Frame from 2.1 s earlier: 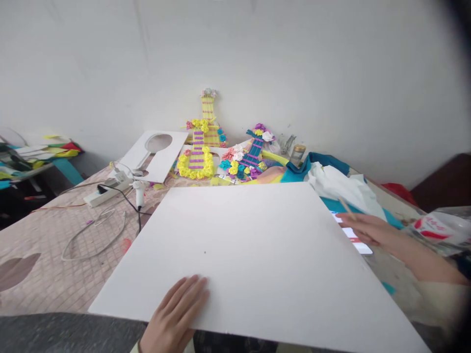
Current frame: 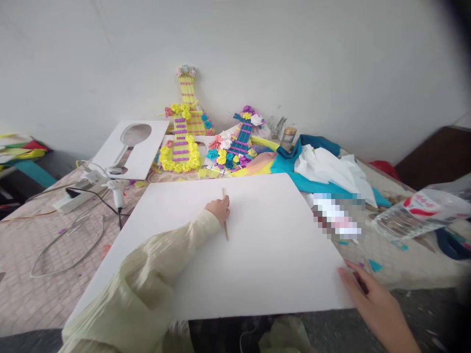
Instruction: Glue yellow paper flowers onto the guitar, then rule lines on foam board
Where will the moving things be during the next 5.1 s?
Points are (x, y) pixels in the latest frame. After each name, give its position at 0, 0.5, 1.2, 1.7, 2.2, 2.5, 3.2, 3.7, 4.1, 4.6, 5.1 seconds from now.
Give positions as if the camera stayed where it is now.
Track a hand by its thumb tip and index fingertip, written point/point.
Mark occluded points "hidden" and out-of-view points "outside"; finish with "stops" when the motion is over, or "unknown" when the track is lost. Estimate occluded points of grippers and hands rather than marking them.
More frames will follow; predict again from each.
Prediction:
thin wooden stick: (225, 214) (223, 212) (232, 200) (234, 199) (238, 201) (239, 199) (238, 200) (237, 199) (237, 199) (239, 203) (273, 222)
left hand: (225, 209)/(227, 206) (223, 208)/(226, 204) (232, 197)/(234, 192) (233, 196)/(235, 191) (238, 197)/(240, 193) (239, 196)/(240, 191) (237, 197)/(239, 192) (237, 196)/(238, 192) (237, 197)/(238, 192) (241, 200)/(242, 194) (248, 220)/(259, 212)

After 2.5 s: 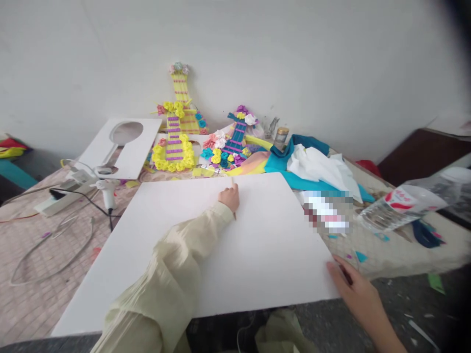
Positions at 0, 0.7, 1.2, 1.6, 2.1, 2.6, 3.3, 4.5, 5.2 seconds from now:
thin wooden stick: (234, 198) (233, 198) (231, 198) (232, 198) (233, 201) (267, 220) (286, 224) (228, 197) (228, 197)
left hand: (233, 195)/(235, 189) (232, 195)/(234, 191) (232, 195)/(232, 191) (232, 196)/(232, 191) (235, 199)/(237, 193) (242, 218)/(254, 210) (270, 224)/(278, 227) (229, 197)/(226, 193) (227, 197)/(227, 196)

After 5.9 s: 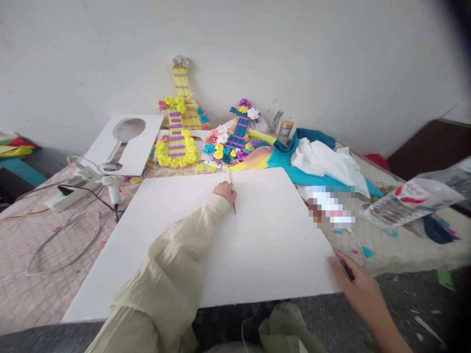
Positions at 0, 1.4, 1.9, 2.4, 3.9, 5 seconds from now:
white pen with green tip: hidden hidden hidden hidden (256, 132) (320, 180)
right hand: (333, 261)/(332, 254) (332, 261)/(332, 255) (341, 237)/(339, 236) (229, 163)/(232, 165) (251, 137)/(253, 136) (317, 176)/(315, 176)

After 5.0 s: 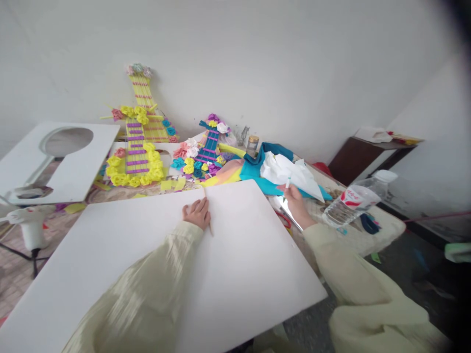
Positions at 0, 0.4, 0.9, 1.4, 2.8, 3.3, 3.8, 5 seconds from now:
white pen with green tip: (287, 192) (269, 171) (262, 155) (227, 177) (220, 184) stops
right hand: (284, 189)/(282, 188) (259, 169)/(262, 170) (250, 155)/(253, 159) (221, 175)/(221, 179) (213, 185)/(213, 186) (214, 186)/(213, 187) (215, 186)/(214, 189) (216, 188)/(215, 191)

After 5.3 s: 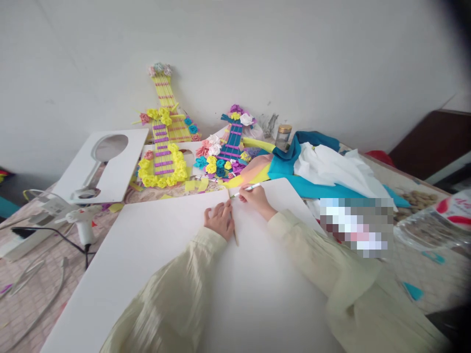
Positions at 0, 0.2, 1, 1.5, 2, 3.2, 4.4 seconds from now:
white pen with green tip: (246, 190) (246, 192) (248, 197) (249, 201) (251, 208) (259, 226) (334, 270)
right hand: (241, 192)/(240, 195) (241, 193)/(240, 195) (243, 197)/(241, 200) (245, 203)/(243, 206) (247, 210)/(246, 215) (254, 228)/(254, 231) (348, 262)/(326, 253)

